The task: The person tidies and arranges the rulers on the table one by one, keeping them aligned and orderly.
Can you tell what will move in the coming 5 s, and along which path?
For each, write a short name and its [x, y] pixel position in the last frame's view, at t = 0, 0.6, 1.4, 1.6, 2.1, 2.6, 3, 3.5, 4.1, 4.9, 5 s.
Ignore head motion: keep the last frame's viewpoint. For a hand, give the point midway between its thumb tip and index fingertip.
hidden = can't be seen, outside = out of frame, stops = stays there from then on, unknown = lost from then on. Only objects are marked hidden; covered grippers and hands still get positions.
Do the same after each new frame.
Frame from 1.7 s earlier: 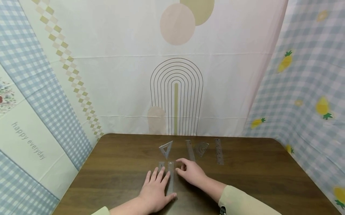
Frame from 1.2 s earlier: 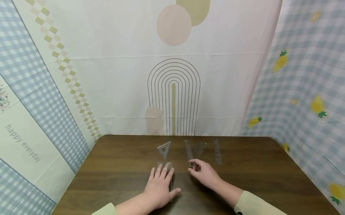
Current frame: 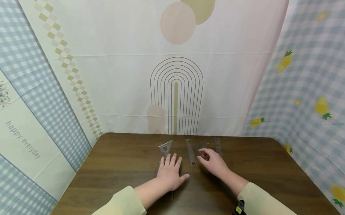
left hand: [186, 165] [192, 164] [193, 159] [193, 158] unknown
right hand: [199, 154] [195, 146] [191, 141] [190, 141] [190, 142] [190, 142] [190, 141] [191, 137] [194, 136] stops

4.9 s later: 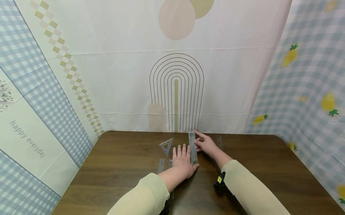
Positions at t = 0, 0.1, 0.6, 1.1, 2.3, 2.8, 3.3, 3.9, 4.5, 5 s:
clear straight ruler with dark label: [193, 148] [193, 148] [193, 147] [193, 149] [189, 163] [186, 171] [183, 176] stops
right hand: [196, 135] [196, 136] [196, 135] [196, 137] [193, 149] [190, 156] [187, 160] [185, 162] stops

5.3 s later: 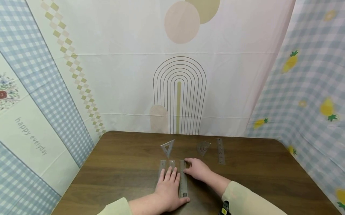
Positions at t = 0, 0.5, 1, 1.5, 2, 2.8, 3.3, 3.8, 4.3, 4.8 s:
clear straight ruler with dark label: [183, 178] [184, 178] [185, 171] stops
right hand: [185, 165] [185, 165] [186, 165] [188, 165] [197, 162] [209, 158] [214, 155] [220, 151] [223, 150] [225, 145]

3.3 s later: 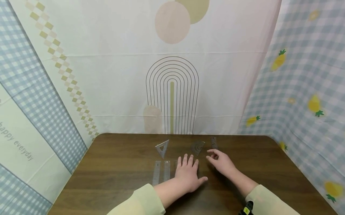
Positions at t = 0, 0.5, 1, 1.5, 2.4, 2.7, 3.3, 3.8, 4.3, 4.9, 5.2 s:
left hand: [204, 168] [209, 162] [213, 161] unknown
right hand: [208, 154] [215, 149] [217, 148] [219, 143] [217, 138] [216, 138] [215, 139] [215, 139] [216, 139] [217, 136] [217, 136]

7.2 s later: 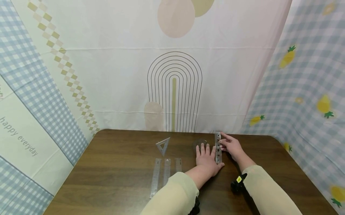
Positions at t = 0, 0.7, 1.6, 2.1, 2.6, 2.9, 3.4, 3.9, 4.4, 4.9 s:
clear stencil ruler with shaped holes: [218, 148] [216, 149] [208, 156] [202, 163] [197, 170] [196, 174] [193, 176] stops
right hand: [222, 136] [220, 137] [212, 143] [206, 148] [199, 155] [198, 158] [196, 160] [195, 160] [192, 161] [192, 162]

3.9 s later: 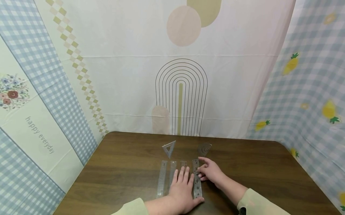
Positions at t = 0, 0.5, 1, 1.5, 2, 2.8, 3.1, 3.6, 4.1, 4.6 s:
right hand: [200, 163] [197, 163] [197, 164] [196, 165] [197, 165] [197, 166] [197, 165] [198, 164] [198, 161] [195, 157]

